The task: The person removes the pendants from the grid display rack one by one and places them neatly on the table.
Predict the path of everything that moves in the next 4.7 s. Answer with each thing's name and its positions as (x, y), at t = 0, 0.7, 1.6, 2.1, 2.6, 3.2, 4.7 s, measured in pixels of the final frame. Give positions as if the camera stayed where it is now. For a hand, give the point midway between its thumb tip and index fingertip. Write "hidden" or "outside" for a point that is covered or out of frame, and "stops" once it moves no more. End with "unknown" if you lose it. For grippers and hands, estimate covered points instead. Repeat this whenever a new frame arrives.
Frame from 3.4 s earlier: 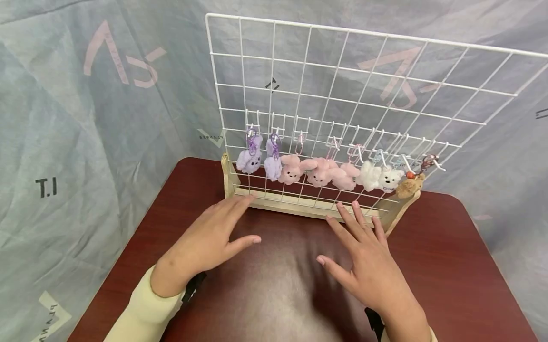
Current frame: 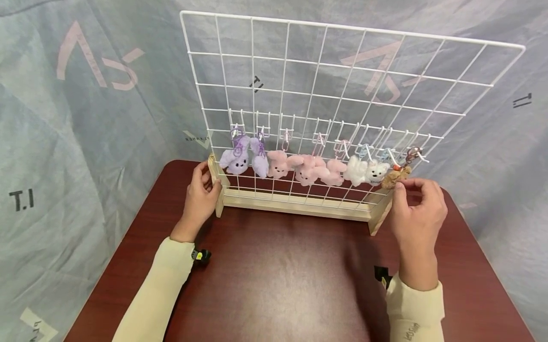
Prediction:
brown capybara plush keychain: (395, 177) (391, 179) (397, 183) (402, 190) (406, 195) (389, 211) (358, 265)
right hand: (406, 183) (410, 163) (415, 162) (423, 166) (431, 173) (408, 189) (366, 250)

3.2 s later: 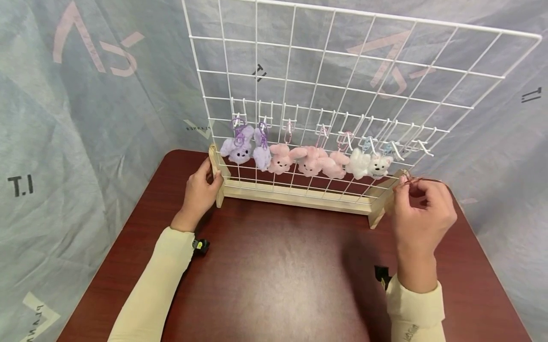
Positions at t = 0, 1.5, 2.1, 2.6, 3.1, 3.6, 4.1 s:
brown capybara plush keychain: (391, 204) (357, 258) (359, 263) (356, 261) stops
white bear plush keychain: (379, 165) (379, 165) (379, 165) (379, 165) (379, 165) (379, 163) (367, 168)
right hand: (411, 183) (366, 243) (361, 245) (362, 227) (384, 172) (384, 156) (384, 154)

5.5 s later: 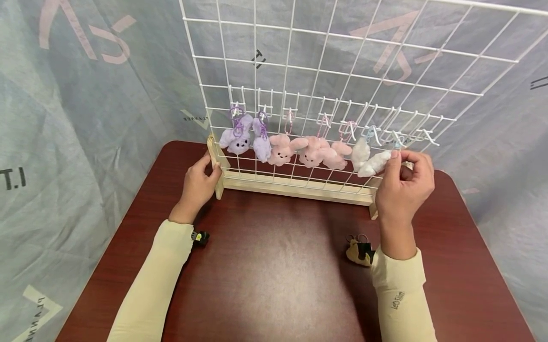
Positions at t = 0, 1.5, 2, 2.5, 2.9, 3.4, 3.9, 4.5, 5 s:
white bear plush keychain: (374, 164) (367, 186) (348, 206) (337, 227) (334, 246) stops
right hand: (399, 154) (385, 178) (363, 193) (352, 215) (342, 229) (340, 233) (341, 231) (366, 176) (371, 151)

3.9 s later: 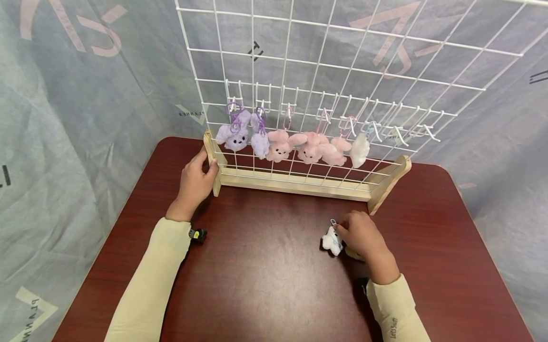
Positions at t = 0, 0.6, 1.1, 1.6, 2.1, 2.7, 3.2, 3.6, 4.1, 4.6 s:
white bear plush keychain: (360, 150) (360, 150) (360, 150) (355, 153) (354, 154) (355, 159) (355, 166) (355, 169) (353, 180) (333, 193)
right hand: (339, 228) (366, 172) (371, 147) (366, 137) (369, 136) (371, 138) (376, 146) (375, 149) (372, 160) (346, 178)

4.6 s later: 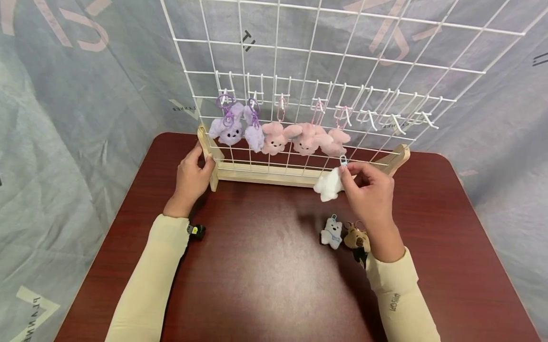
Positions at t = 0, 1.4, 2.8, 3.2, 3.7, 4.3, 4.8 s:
white bear plush keychain: (330, 184) (314, 228) stops
right hand: (343, 169) (317, 221) (314, 222) (325, 186) (346, 145) (336, 128) (333, 127)

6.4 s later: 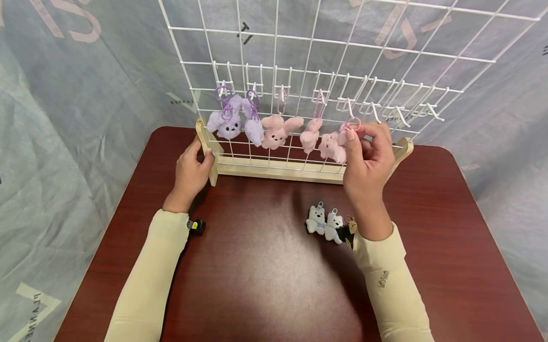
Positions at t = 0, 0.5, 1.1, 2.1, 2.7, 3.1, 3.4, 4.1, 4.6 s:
pink bunny plush keychain: (333, 146) (325, 170) (302, 195) (291, 230) (297, 225) stops
right hand: (352, 130) (337, 152) (312, 185) (298, 214) (303, 206) (303, 195) (311, 162) (311, 115) (311, 115)

